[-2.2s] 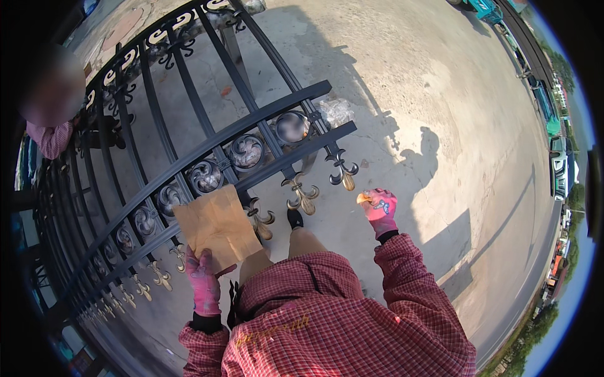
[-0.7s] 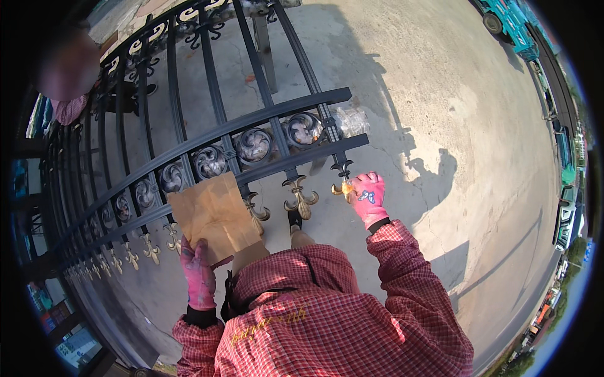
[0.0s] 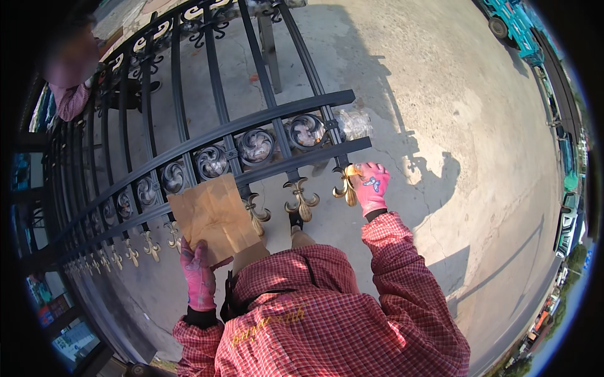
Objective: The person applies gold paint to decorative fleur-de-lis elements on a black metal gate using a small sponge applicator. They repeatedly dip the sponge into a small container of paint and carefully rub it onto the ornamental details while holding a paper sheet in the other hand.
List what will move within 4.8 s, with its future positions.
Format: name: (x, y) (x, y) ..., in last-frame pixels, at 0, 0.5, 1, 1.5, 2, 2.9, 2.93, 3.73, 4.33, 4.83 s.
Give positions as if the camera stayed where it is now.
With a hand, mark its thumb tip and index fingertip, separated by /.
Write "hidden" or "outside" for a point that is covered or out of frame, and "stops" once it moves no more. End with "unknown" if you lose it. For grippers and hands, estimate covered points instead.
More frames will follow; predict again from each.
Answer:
paint-stained brown paper sheet: (213, 220) (214, 219) (207, 217) (207, 219) (210, 224) (175, 263) (170, 268) (145, 330) (128, 340) (91, 314)
small sponge applicator: (352, 171) (330, 175) (354, 178) (366, 186) (318, 206) (268, 228) (262, 236) (129, 287) (96, 301) hidden
left hand: (199, 242)/(189, 227) (201, 241)/(191, 227) (197, 240)/(186, 225) (196, 240)/(186, 225) (199, 247)/(189, 232) (171, 285)/(168, 272) (168, 288)/(166, 275) (150, 341)/(152, 335) (131, 346)/(134, 342) (95, 323)/(96, 318)
right hand: (353, 176)/(356, 169) (334, 180)/(336, 173) (353, 182)/(354, 176) (368, 188)/(369, 181) (323, 211)/(321, 208) (270, 233)/(266, 225) (265, 239)/(260, 231) (127, 286)/(126, 282) (96, 300)/(96, 299) (91, 303)/(92, 303)

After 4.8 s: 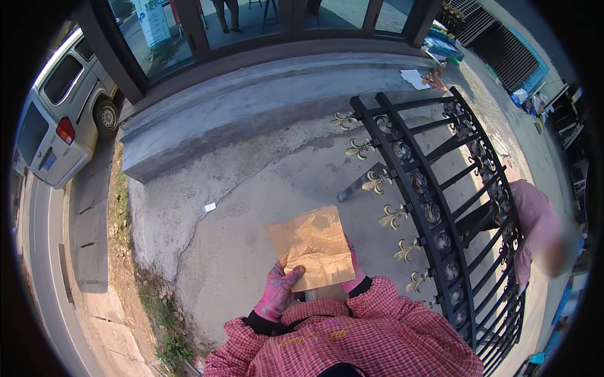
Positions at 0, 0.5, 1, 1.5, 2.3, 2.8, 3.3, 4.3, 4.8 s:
paint-stained brown paper sheet: (311, 248) (267, 126) (299, 67) (331, 42) (390, 41) (404, 45) (405, 54) (409, 59) (423, 51)
small cup of gold paint: hidden (421, 81) (421, 81) (421, 81) (421, 81) (421, 81) (421, 81) (424, 75) (442, 50)
left hand: (296, 269)/(293, 251) (255, 136)/(255, 130) (284, 66)/(289, 66) (322, 38)/(324, 41) (386, 37)/(384, 40) (402, 42)/(399, 43) (405, 50)/(402, 52) (409, 55)/(405, 57) (420, 48)/(419, 50)
right hand: (327, 240)/(318, 233) (272, 148)/(265, 144) (294, 87)/(294, 85) (344, 65)/(347, 68) (415, 83)/(417, 89) (424, 75)/(426, 81) (418, 86)/(424, 91) (421, 77)/(426, 76) (440, 54)/(444, 49)

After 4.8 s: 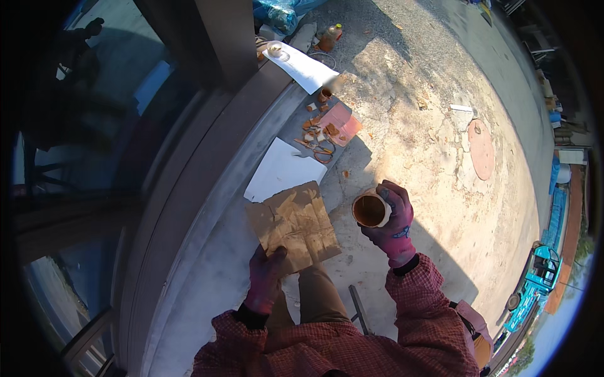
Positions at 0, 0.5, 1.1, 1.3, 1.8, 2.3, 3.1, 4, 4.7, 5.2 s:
paint-stained brown paper sheet: (293, 227) (317, 264) (295, 283) (288, 283) (278, 278) (278, 265) (264, 249) (236, 232) (214, 271) (198, 370)
small cup of gold paint: (370, 210) (357, 318) outside outside outside outside (329, 236) (299, 178) stops
left hand: (283, 251)/(280, 235) (300, 286)/(296, 260) (288, 304)/(279, 278) (280, 305)/(272, 279) (269, 298)/(263, 273) (269, 288)/(263, 264) (253, 281)/(246, 251) (232, 250)/(223, 238) (218, 301)/(209, 283) outside/(206, 369)
right hand: (361, 219)/(378, 191) (381, 296)/(372, 283) (349, 333)/(310, 341) (345, 345)/(302, 358) (346, 369)/outside (334, 335)/(297, 346) (358, 213)/(344, 181) (298, 190)/(304, 173) (293, 237)/(284, 228) (246, 329)/(227, 328)

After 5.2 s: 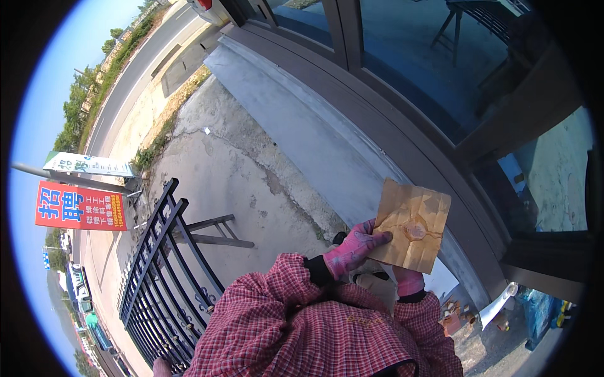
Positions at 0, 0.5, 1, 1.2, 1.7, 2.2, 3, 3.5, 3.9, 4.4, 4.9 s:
paint-stained brown paper sheet: (412, 226) (277, 174) (196, 167) (176, 169) (149, 158) (139, 172) (137, 183) (138, 181) (150, 181) (162, 184) (164, 184)
small sponge applicator: hidden hidden (222, 137) (197, 126) (152, 120) (128, 151) (122, 177) (126, 186) (137, 195) (164, 189) (168, 189)
left hand: (390, 233)/(393, 223) (265, 190)/(273, 183) (191, 183)/(197, 181) (171, 180)/(177, 180) (146, 166)/(151, 168) (138, 173)/(144, 179) (138, 179)/(144, 187) (139, 174)/(145, 182) (148, 171)/(157, 179) (159, 170)/(170, 178) (161, 171)/(172, 179)
right hand: (387, 257)/(392, 240) (308, 206)/(305, 185) (226, 143)/(225, 144) (201, 125)/(200, 122) (153, 116)/(150, 116) (130, 147)/(125, 152) (124, 171)/(120, 179) (126, 183)/(126, 186) (139, 190)/(136, 197) (165, 185)/(166, 189) (168, 185)/(169, 189)

